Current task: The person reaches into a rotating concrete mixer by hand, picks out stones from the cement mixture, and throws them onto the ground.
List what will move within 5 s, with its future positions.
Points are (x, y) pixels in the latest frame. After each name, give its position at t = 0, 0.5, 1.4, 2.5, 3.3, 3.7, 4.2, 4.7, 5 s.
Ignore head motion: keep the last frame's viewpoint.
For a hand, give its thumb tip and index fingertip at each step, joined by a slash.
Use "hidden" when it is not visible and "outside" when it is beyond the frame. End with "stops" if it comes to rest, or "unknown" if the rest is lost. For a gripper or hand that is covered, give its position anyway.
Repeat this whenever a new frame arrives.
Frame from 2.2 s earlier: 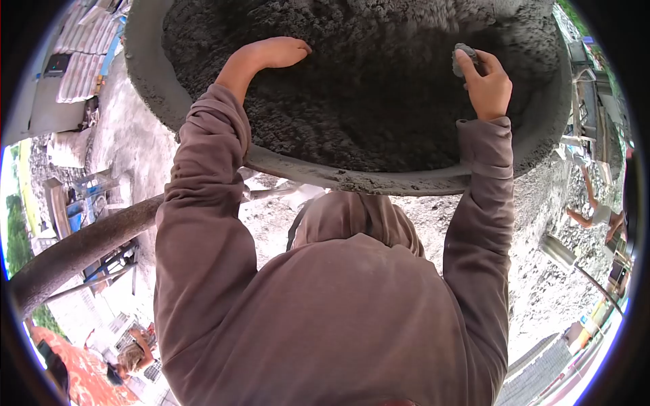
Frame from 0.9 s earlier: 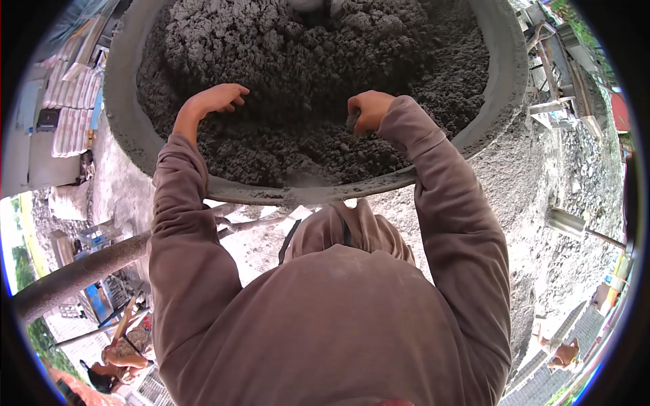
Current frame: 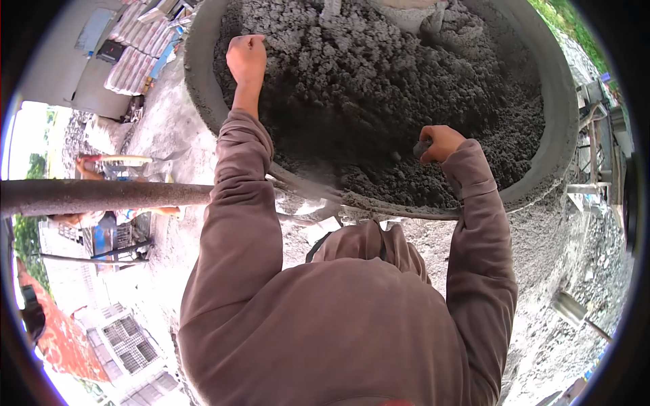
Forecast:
small gray cement-coated stone: (421, 148) (419, 111) (409, 113) hidden (422, 100) (424, 119) (458, 103) (449, 130) (444, 132)
left hand: (255, 36)/(261, 33) (212, 30)/(220, 23) (248, 46)/(256, 46) (311, 26)/(307, 28) (317, 77)/(314, 75) (294, 86)/(293, 78) (298, 82)/(296, 80) (314, 85)/(319, 84) (313, 82)/(313, 86)
right hand: (426, 158)/(424, 137) (413, 118)/(421, 99) (407, 119)/(414, 98) (523, 113)/(544, 118) (420, 98)/(424, 81) (425, 125)/(426, 112) (456, 108)/(460, 96) (451, 131)/(457, 122) (446, 135)/(452, 125)

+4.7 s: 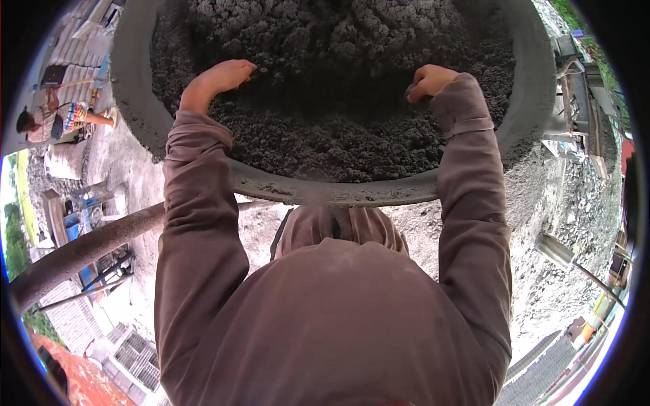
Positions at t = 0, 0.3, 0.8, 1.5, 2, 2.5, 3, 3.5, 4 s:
small gray cement-coated stone: (411, 92) (406, 94) (405, 91) (396, 78) (361, 101) (384, 89) (428, 85) (471, 96) (421, 52)
left hand: (248, 65)/(256, 62) (247, 63)/(249, 66) (184, 27)/(191, 24) (102, 86)/(110, 73) (275, 48)/(284, 53) (211, 53)/(224, 51) (131, 68)/(142, 58) (146, 40)/(158, 29) (213, 32)/(220, 28)
right hand: (414, 94)/(420, 82) (408, 99)/(415, 86) (411, 99)/(410, 81) (400, 98)/(397, 73) (356, 111)/(363, 82) (374, 95)/(389, 69) (412, 85)/(440, 69) (454, 93)/(488, 85) (413, 64)/(434, 32)

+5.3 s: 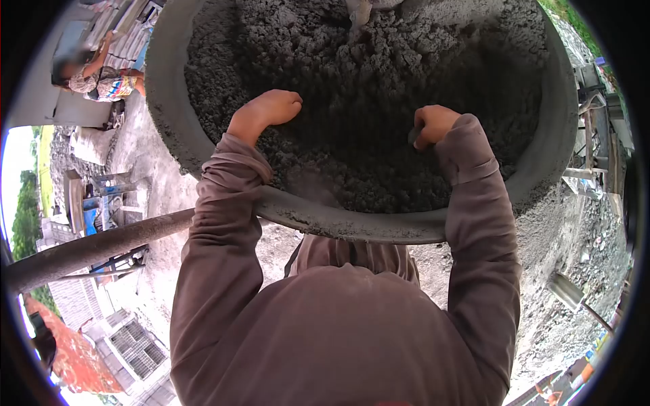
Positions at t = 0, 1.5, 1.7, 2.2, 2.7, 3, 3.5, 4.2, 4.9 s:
small gray cement-coated stone: (415, 135) (416, 138) (416, 136) (426, 122) (408, 151) (429, 168) (435, 188) (468, 209) (412, 109)
left hand: (295, 102)/(298, 100) (289, 91)/(293, 90) (285, 80)/(292, 76) (285, 71)/(294, 65) (166, 95)/(169, 74) (154, 163)/(153, 146) (142, 168)/(137, 157) (135, 160)/(133, 140) (308, 114)/(309, 105)
right hand: (420, 144)/(421, 126) (422, 145)/(421, 125) (423, 144)/(421, 124) (430, 131)/(430, 110) (405, 159)/(416, 132) (414, 173)/(442, 152) (425, 191)/(456, 176) (451, 206)/(490, 204) (408, 109)/(415, 88)

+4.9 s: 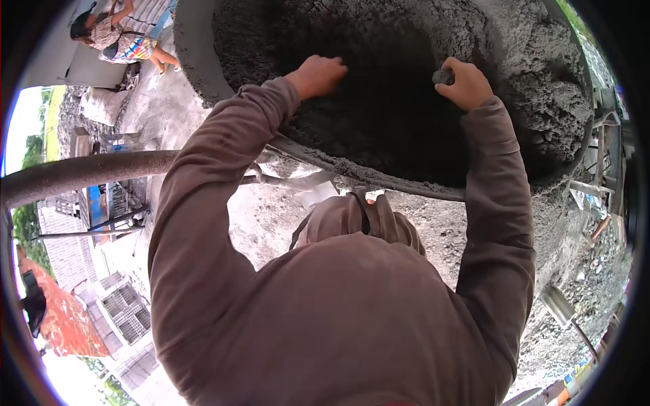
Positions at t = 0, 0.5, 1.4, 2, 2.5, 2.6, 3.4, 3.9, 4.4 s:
small gray cement-coated stone: (443, 77) (445, 77) (495, 76) (485, 75) (451, 83) (445, 84) (451, 57) (413, 70) (439, 64)
left hand: (340, 69)/(342, 61) (328, 87)/(329, 88) (326, 62)/(326, 64) (303, 39)/(304, 40) (290, 8)/(290, 11) (289, 6)/(289, 9) (281, 1)/(281, 5) outside (149, 40)/(158, 31)
right hand: (439, 75)/(446, 59) (444, 81)/(450, 68) (490, 75)/(499, 70) (480, 77)/(489, 69) (451, 89)/(458, 75) (445, 91)/(451, 76) (446, 66)/(457, 48) (407, 77)/(420, 51) (423, 69)/(452, 49)

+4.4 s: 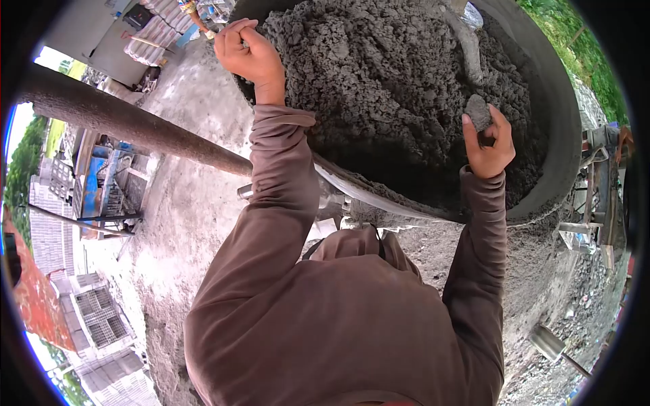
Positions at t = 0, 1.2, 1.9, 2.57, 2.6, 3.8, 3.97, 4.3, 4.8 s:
small gray cement-coated stone: (477, 113) (430, 130) (472, 124) (492, 116) (490, 116) (448, 162) (442, 179) (452, 170) (539, 259)
larger gray cement-coated stone: hidden hidden hidden hidden hidden (420, 179) (413, 150) (431, 146) (527, 277)
left hand: (244, 26)/(255, 22) (350, 73)/(346, 73) (367, 82)/(367, 84) (427, 148)/(436, 147) (433, 156)/(443, 155) (417, 160)/(407, 170) (414, 138)/(408, 148) (428, 131)/(422, 141) (501, 283)/(515, 263)
right hand: (465, 115)/(488, 103) (431, 133)/(436, 115) (468, 128)/(477, 118) (487, 118)/(498, 111) (486, 118)/(497, 111) (449, 169)/(453, 159) (443, 187)/(445, 180) (460, 175)/(454, 166) (543, 277)/(540, 260)

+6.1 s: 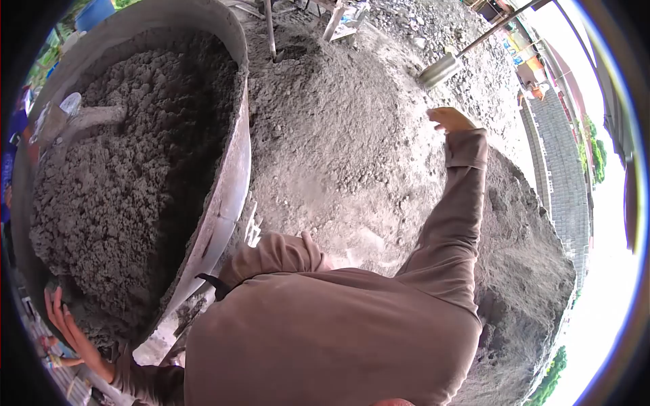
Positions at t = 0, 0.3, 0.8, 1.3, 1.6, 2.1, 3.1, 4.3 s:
left hand: (62, 309)/(53, 285) (67, 331)/(53, 306) (81, 359)/(69, 341) (82, 320)/(75, 311) (52, 255)/(57, 251) (103, 251)/(103, 245) (101, 256)/(105, 254) (94, 246)/(92, 242)
right hand: (430, 110)/(430, 110) (341, 101)/(339, 94) (198, 175)/(192, 158) (99, 241)/(104, 233) (93, 219)/(102, 214) (128, 203)/(131, 195) (148, 231)/(152, 223) (117, 202)/(114, 194)

